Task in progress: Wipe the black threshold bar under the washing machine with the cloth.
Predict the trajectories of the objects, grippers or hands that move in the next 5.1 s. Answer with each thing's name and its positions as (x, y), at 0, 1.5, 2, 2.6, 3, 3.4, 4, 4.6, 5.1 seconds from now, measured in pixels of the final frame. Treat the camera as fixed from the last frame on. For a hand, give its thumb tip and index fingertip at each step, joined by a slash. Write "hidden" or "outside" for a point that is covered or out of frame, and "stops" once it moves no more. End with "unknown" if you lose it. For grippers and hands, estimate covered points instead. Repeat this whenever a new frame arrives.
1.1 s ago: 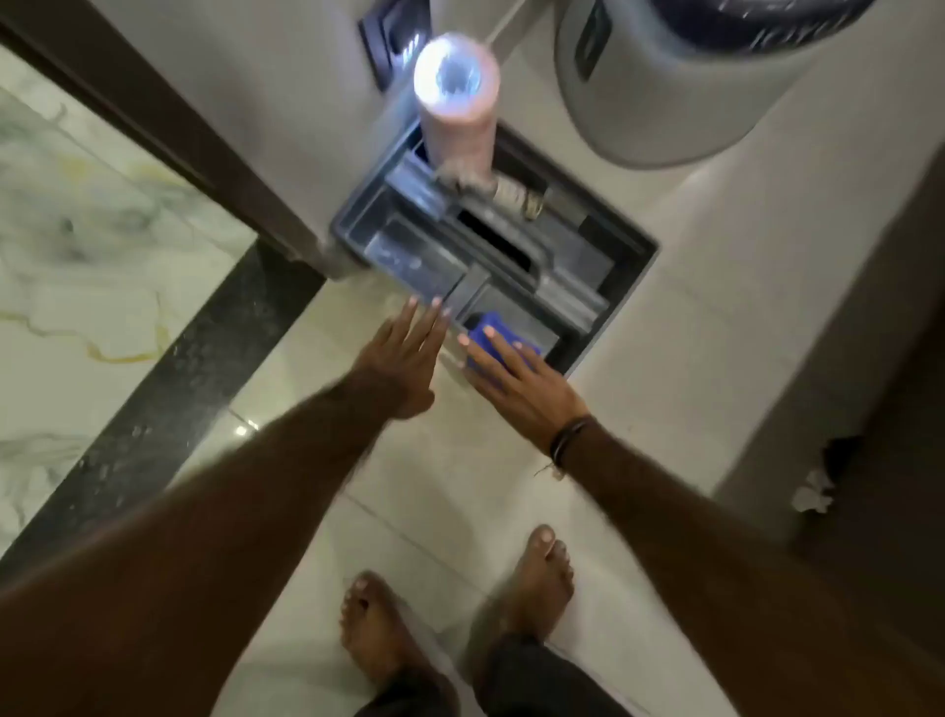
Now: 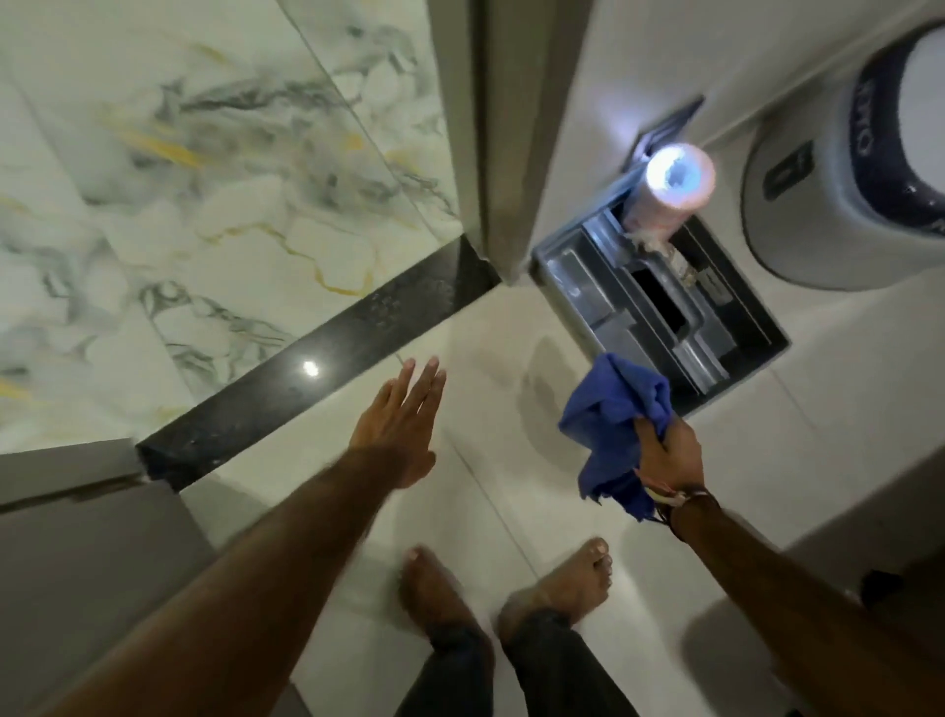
blue cloth: (616, 429) (392, 295) (301, 354) (208, 411) (171, 451) (220, 419) (364, 315) (432, 284) (331, 342)
left hand: (430, 447)/(427, 366) (375, 438)/(343, 409) (343, 457)/(307, 434) (273, 491)/(231, 483) (255, 503)/(210, 502) (259, 497)/(219, 498) (360, 429)/(320, 413) (397, 416)/(362, 393) (342, 435)/(304, 419)
right hand: (633, 410)/(631, 422) (379, 321)/(377, 293) (296, 386)/(283, 367) (209, 450)/(192, 434) (179, 486)/(156, 467) (232, 443)/(211, 421) (365, 338)/(357, 310) (416, 311)/(412, 283) (327, 369)/(312, 344)

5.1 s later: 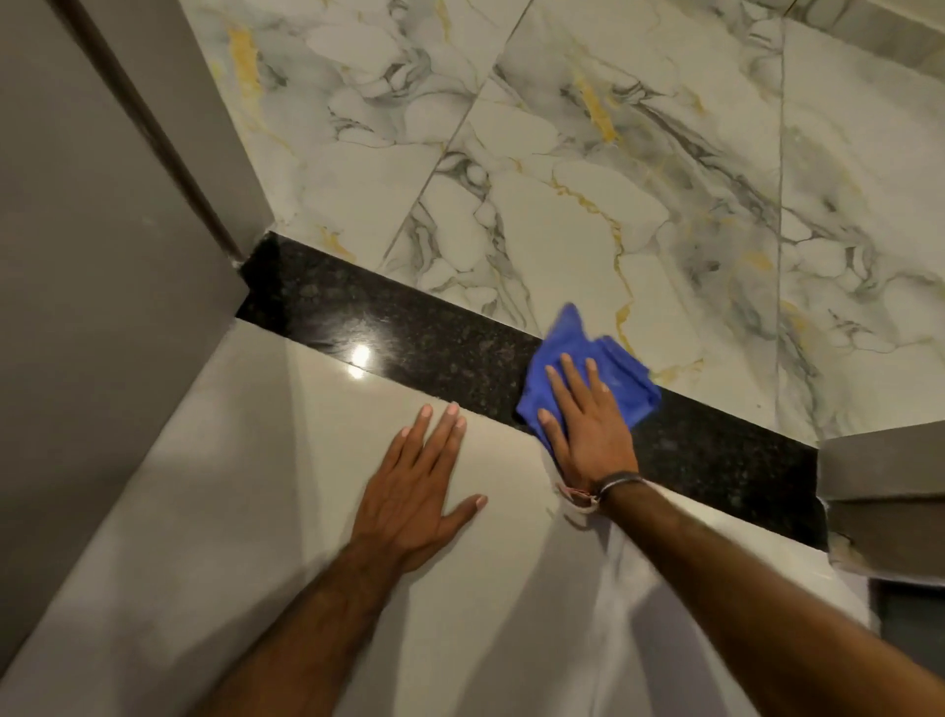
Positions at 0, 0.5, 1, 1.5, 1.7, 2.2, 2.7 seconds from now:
blue cloth: (586, 384) (392, 310) (321, 290) (592, 385) (658, 428) (784, 472) outside
left hand: (480, 493)/(455, 420) (355, 454)/(315, 393) (308, 429)/(251, 375) (425, 448)/(377, 389) (478, 453)/(436, 390) (572, 434)/(545, 357) outside
right hand: (547, 404)/(557, 363) (346, 350)/(352, 307) (284, 344)/(288, 301) (564, 414)/(580, 382) (649, 456)/(661, 420) (749, 461)/(764, 465) outside

